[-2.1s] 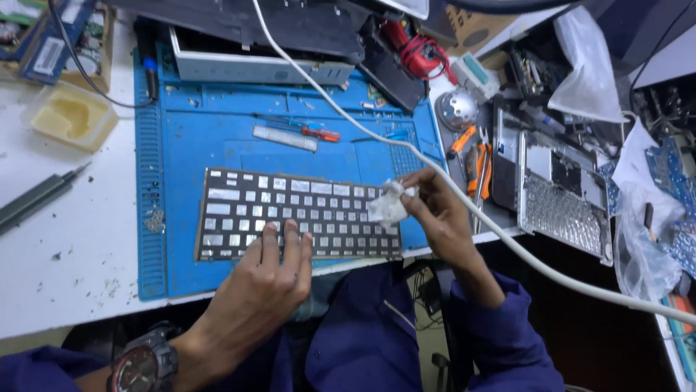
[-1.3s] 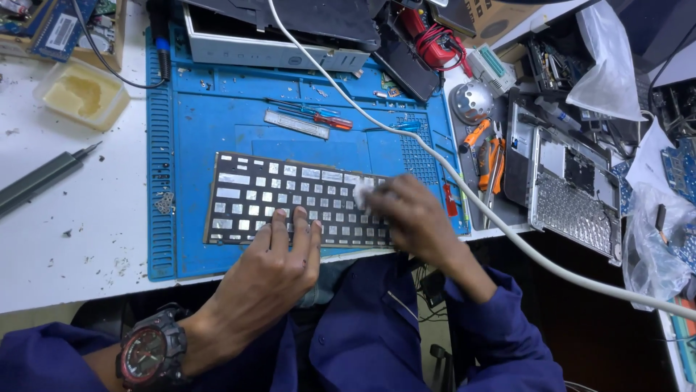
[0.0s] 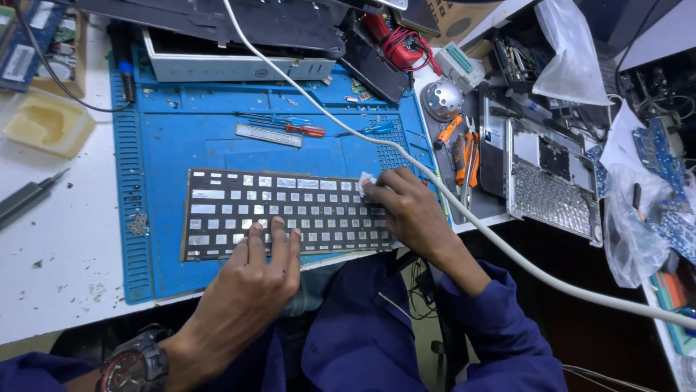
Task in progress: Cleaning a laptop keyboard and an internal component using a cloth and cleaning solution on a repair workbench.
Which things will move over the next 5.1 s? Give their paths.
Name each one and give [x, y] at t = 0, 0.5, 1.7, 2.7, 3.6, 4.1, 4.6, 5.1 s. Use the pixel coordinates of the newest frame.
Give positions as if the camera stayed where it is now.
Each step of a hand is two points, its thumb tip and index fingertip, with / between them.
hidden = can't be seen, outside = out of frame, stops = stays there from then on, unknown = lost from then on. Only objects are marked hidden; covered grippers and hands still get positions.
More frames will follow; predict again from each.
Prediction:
black keyboard backlight sheet: [287, 215] [287, 215] [287, 215] [287, 215] [287, 215] [277, 203] [251, 188] [242, 186]
crumpled white cleaning tissue: [368, 184] [387, 237] [376, 215] [413, 190] [416, 172] stops
metal tweezers: [468, 174] [468, 174] [468, 174] [468, 174] [468, 174] [485, 184] [441, 256] [430, 259]
left hand: [274, 255]/[293, 228] [270, 259]/[295, 230] [279, 259]/[299, 228] [317, 264]/[303, 238] [308, 257]/[315, 239] [304, 251]/[303, 237] [301, 256]/[307, 245] [344, 252]/[350, 240]
right hand: [387, 210]/[365, 184] [422, 249]/[389, 243] [400, 209]/[390, 209] [433, 189]/[431, 189] [497, 195]/[483, 174] [488, 185]/[481, 182] [477, 262]/[464, 256] [407, 245]/[398, 235]

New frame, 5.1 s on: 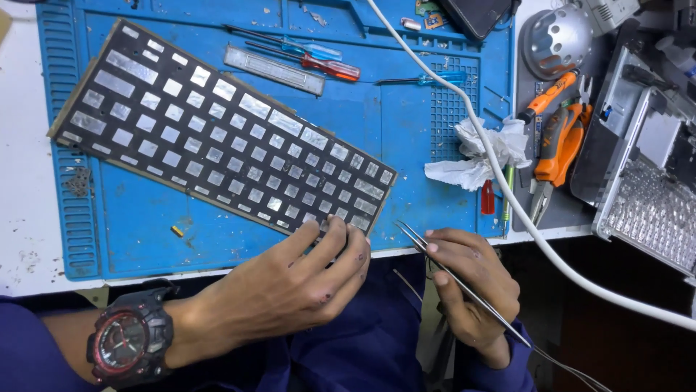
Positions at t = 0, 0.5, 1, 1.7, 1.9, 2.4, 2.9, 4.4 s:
metal tweezers: [465, 285] [444, 258] [440, 268] [428, 279] [426, 280] [429, 276] stops
left hand: [349, 262]/[362, 243] [337, 261]/[354, 238] [336, 266]/[347, 240] stops
right hand: [439, 272]/[429, 251] [425, 251]/[409, 239] [420, 259]/[404, 247] [411, 276]/[395, 261] [411, 278]/[393, 265] [413, 271]/[397, 260] [415, 269]/[398, 256] [411, 275]/[398, 256]

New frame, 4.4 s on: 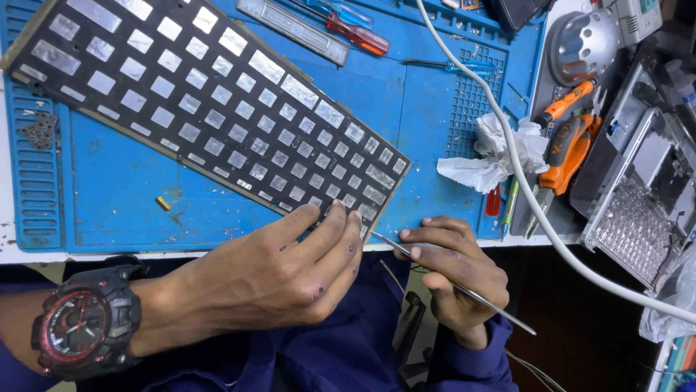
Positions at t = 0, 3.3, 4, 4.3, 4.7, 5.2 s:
crumpled white cleaning tissue: [497, 154] [497, 154] [435, 219] [376, 219] [375, 231] [406, 206]
left hand: [346, 261]/[356, 235] [291, 289]/[317, 256] [284, 277]/[314, 252] [288, 277]/[312, 251] [285, 264]/[309, 246] [282, 267]/[309, 248]
right hand: [426, 279]/[410, 256] outside [455, 242]/[466, 219] [382, 246]/[349, 223] [368, 259]/[352, 231] [395, 236]/[381, 213]

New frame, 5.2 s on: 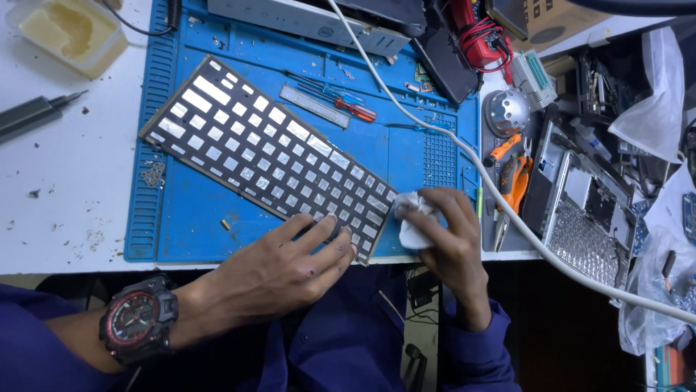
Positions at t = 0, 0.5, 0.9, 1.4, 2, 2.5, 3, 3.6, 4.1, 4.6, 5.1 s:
black keyboard backlight sheet: [272, 156] [272, 156] [272, 156] [272, 156] [272, 156] [272, 156] [290, 178] [291, 181] [320, 200] [318, 201] [293, 229]
crumpled white cleaning tissue: [414, 219] [426, 201] [366, 246] [355, 217] [336, 205] [327, 192] [171, 118] [253, 101] [242, 152] [217, 121] [192, 171]
left hand: [332, 267]/[349, 251] [337, 268]/[353, 251] [334, 259]/[326, 259] [332, 260]/[323, 257] [330, 265]/[319, 266] [325, 267]/[319, 263] [321, 268]/[311, 266] [338, 280]/[306, 202] [346, 284]/[314, 203] [336, 276]/[291, 201] [317, 237]/[275, 221]
right hand: [411, 236]/[399, 222] [420, 214]/[405, 205] [380, 242]/[366, 221] [377, 221]/[355, 199] [361, 216]/[337, 198] [352, 208]/[329, 193] [220, 125]/[184, 111] [264, 110]/[263, 71] [263, 175]/[231, 145] [252, 136]/[198, 131] [250, 179]/[207, 178]

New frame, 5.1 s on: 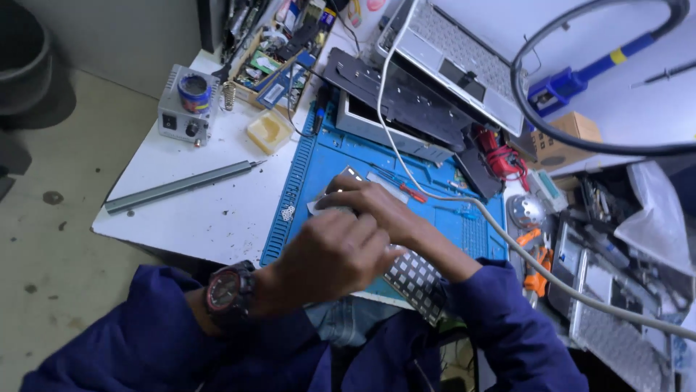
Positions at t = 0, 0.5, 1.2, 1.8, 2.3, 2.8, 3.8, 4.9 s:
black keyboard backlight sheet: [383, 246] [397, 247] [396, 243] [434, 247] [421, 242] [398, 239] stops
crumpled white cleaning tissue: [319, 207] [386, 244] [473, 291] [509, 295] [509, 253] [445, 255] [381, 214] [370, 212]
left hand: [399, 252]/[371, 240] [380, 202]/[374, 166] [364, 222]/[365, 185] [377, 234]/[380, 196] [364, 207]/[375, 152] [390, 309]/[396, 264] [347, 278]/[358, 254] [345, 292]/[354, 263]
right hand: [345, 220]/[321, 215] [346, 230]/[345, 237] [487, 316]/[467, 286] [500, 300]/[496, 284] [499, 244]/[502, 242] [439, 264]/[446, 247] [398, 230]/[382, 215] [380, 236]/[361, 217]

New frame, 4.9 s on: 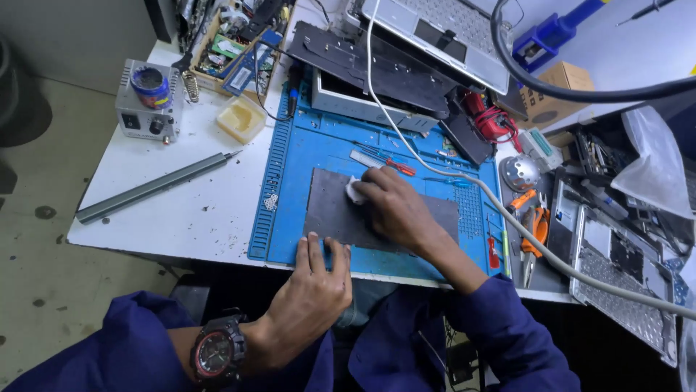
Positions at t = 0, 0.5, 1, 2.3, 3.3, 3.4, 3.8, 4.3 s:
crumpled white cleaning tissue: [356, 191] [337, 181] [322, 185] [346, 223] [337, 215] [348, 198] [403, 211] [359, 223]
left hand: [337, 273]/[343, 243] [336, 272]/[345, 245] [334, 271]/[343, 245] [331, 264]/[331, 234] stops
right hand: [368, 213]/[347, 196] [354, 201]/[328, 187] [339, 194]/[318, 186] [360, 230]/[343, 223] [360, 216]/[337, 207] [364, 213]/[343, 202] [409, 227]/[394, 209] [392, 231]/[362, 215]

